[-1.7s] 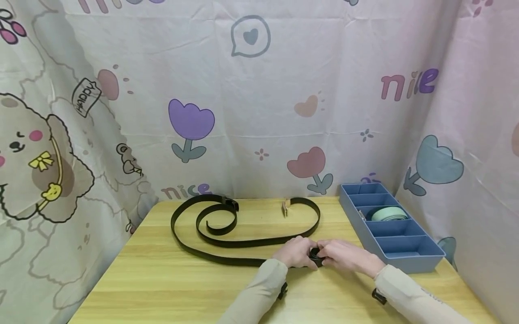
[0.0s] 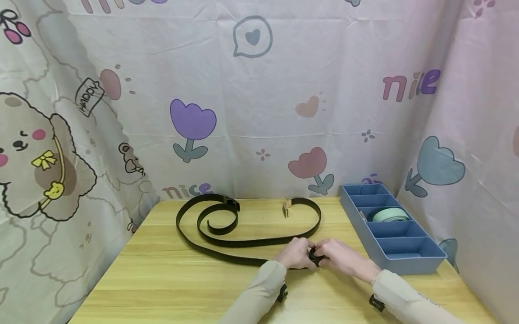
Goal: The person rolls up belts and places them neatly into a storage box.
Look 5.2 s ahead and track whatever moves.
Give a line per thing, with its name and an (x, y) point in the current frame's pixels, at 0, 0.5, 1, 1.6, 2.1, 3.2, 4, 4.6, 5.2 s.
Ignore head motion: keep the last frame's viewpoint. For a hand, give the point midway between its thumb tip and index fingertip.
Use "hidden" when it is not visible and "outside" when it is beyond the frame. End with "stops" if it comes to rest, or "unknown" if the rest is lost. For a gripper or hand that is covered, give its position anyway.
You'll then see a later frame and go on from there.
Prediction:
left hand: (315, 265) (313, 262) (311, 266) (311, 267) (311, 267) (312, 263) (308, 263) (307, 263) (302, 267)

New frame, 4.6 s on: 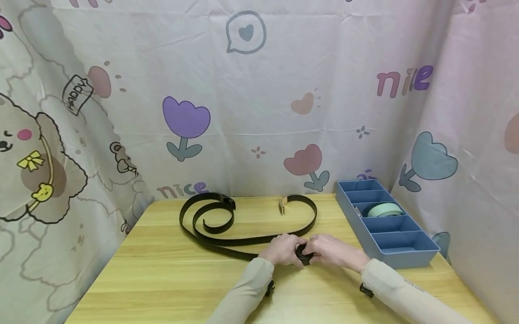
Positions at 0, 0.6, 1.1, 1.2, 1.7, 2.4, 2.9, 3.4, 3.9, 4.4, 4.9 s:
left hand: (304, 260) (299, 264) (299, 264) stops
right hand: (303, 264) (303, 263) (301, 267) (300, 266) (299, 267) (295, 266) stops

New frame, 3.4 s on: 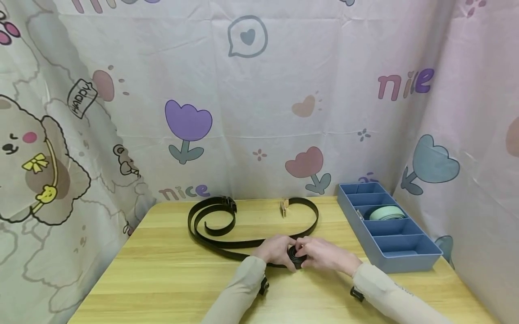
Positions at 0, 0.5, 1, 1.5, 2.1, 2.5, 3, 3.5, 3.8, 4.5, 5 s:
black belt with silver buckle: (235, 256) (234, 258) (237, 258) (238, 258) (236, 258) (236, 258) (238, 259) (237, 257) (238, 257) (289, 255) (289, 256)

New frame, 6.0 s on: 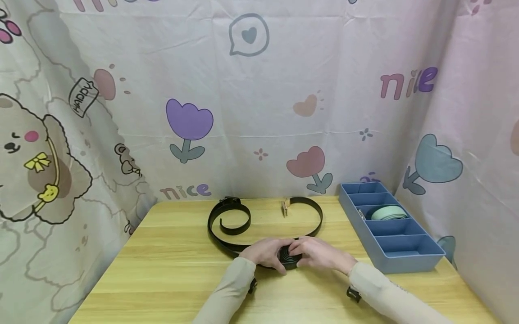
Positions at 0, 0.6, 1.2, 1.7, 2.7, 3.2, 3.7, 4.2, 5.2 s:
left hand: (288, 263) (287, 263) (287, 264) (283, 264) (281, 266) (281, 266) (281, 266) (279, 265) (277, 265)

